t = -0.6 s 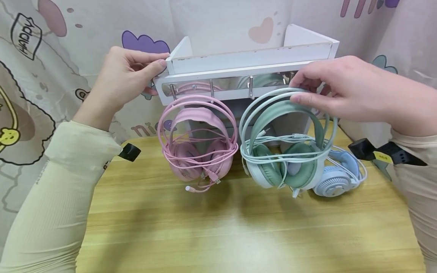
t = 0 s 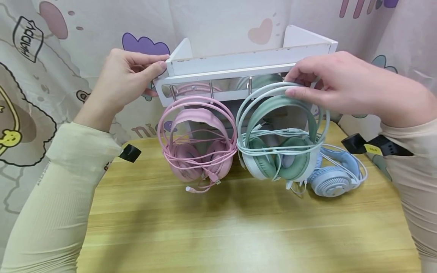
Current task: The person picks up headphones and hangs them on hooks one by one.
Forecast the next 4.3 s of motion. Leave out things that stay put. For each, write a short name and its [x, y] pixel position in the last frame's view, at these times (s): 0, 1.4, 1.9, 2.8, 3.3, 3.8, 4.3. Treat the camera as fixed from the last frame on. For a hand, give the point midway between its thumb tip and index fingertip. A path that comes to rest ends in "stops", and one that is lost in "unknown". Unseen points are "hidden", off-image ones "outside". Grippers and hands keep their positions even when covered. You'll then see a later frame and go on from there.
green headphones: [281, 134] [272, 133] stops
right hand: [286, 91] [279, 97] [289, 94] [342, 80] [355, 89] [357, 108] [355, 125]

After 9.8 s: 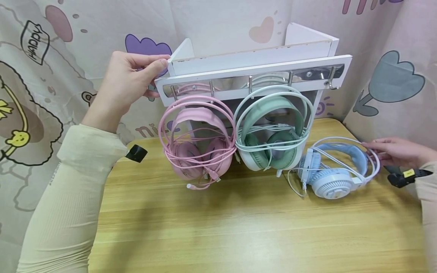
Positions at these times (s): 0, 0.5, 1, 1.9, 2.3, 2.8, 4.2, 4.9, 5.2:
blue headphones: [339, 168] [340, 169] [341, 170] [344, 172] [342, 175] [340, 178] [356, 158] [366, 140] [372, 134]

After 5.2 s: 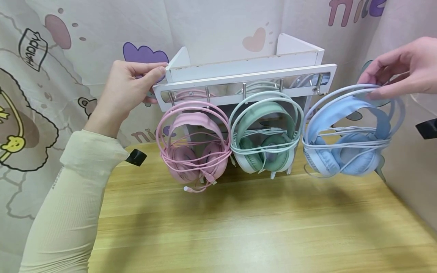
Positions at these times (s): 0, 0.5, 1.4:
blue headphones: [350, 133] [353, 124] [344, 125]
right hand: [367, 91] [366, 79] [359, 88]

